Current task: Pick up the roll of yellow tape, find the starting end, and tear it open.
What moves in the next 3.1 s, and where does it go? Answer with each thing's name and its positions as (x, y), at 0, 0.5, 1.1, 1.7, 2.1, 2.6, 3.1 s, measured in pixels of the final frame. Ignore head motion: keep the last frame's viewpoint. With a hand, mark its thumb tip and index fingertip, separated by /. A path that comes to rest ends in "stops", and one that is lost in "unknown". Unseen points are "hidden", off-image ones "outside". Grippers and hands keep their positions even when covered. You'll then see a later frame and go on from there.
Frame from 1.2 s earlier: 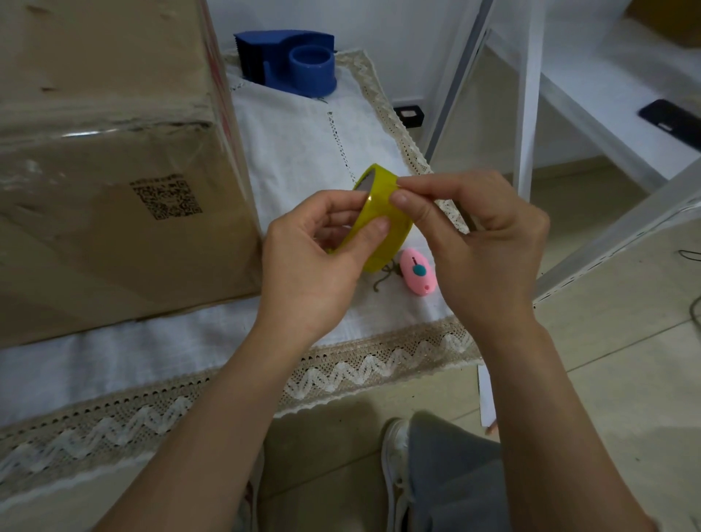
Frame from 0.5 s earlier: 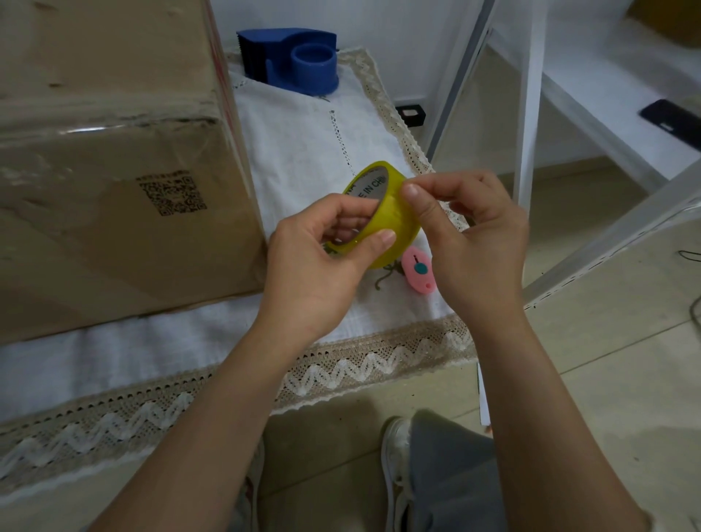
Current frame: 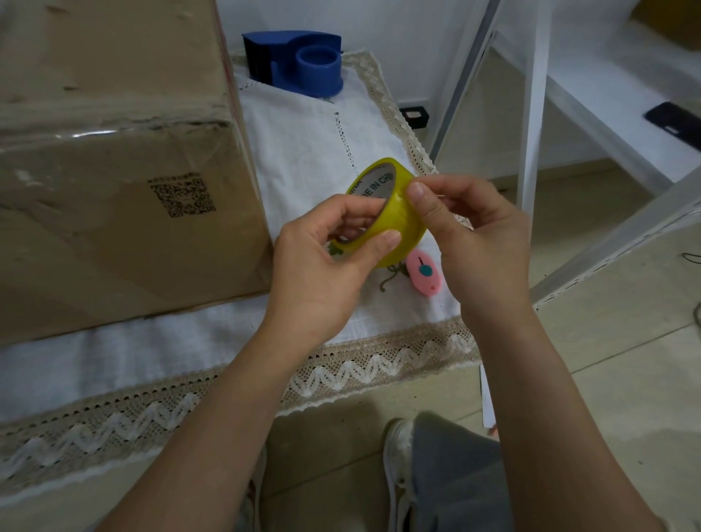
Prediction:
roll of yellow tape: (379, 213) (396, 211) (387, 212) (385, 171) (310, 158) stops
left hand: (399, 236)/(396, 208) (402, 231)/(387, 211) (375, 201)/(373, 216) (359, 252)/(365, 216) (347, 271)/(362, 233) (358, 271)/(366, 227) (377, 276)/(373, 223)
right hand: (409, 189)/(419, 184) (411, 185)/(405, 199) (409, 203)/(392, 205) (402, 191)/(399, 179) (318, 174)/(309, 156) (384, 262)/(411, 234) (400, 273)/(420, 251)

